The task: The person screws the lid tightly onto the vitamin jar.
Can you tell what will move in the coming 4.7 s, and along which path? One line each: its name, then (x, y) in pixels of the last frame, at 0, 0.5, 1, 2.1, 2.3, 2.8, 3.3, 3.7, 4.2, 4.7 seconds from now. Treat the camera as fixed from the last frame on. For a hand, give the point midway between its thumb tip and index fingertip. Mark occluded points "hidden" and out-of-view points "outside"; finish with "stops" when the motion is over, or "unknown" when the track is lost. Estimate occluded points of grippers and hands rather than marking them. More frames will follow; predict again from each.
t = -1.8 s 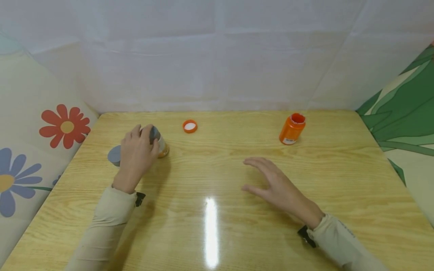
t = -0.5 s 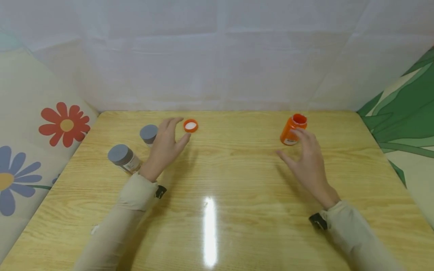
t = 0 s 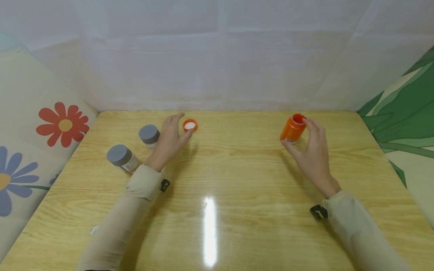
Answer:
orange vitamin jar: (294, 129) (294, 129) (294, 129) (295, 128) (295, 128) (291, 132) (282, 140) (277, 143) (271, 149) (265, 155)
orange jar lid: (190, 125) (190, 125) (190, 125) (192, 124) (193, 123) (195, 123) (197, 126) (200, 130) (205, 136) (209, 142)
left hand: (189, 121) (190, 121) (192, 118) (194, 122) (195, 122) (196, 123) (198, 125) (202, 129) (207, 136) (211, 143)
right hand: (296, 130) (300, 126) (300, 123) (298, 124) (299, 125) (294, 129) (285, 137) (280, 141) (274, 148) (266, 156)

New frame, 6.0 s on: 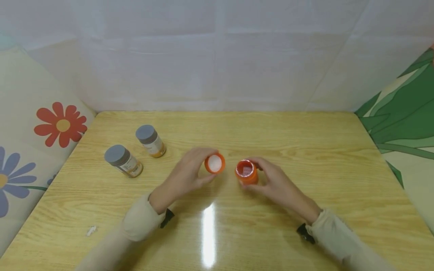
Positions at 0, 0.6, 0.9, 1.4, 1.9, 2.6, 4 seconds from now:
orange vitamin jar: (247, 172) (242, 174) (239, 179) (239, 180) (239, 185) (238, 190) (238, 192)
orange jar lid: (215, 163) (214, 168) (214, 170) (215, 172) (216, 177) (216, 184) (221, 189)
left hand: (218, 164) (218, 169) (216, 172) (218, 175) (220, 181) (218, 188) (227, 192)
right hand: (246, 176) (241, 178) (238, 183) (237, 184) (236, 190) (233, 195) (231, 198)

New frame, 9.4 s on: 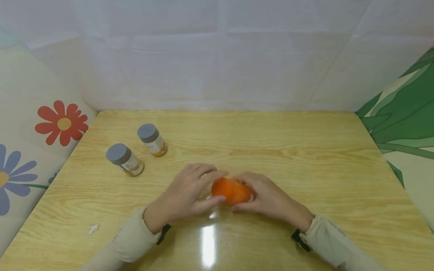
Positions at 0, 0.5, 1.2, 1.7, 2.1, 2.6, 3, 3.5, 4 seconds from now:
left hand: (229, 190) (228, 193) (229, 196) (229, 195) (226, 199) (227, 193) (227, 195) (226, 199) (228, 199)

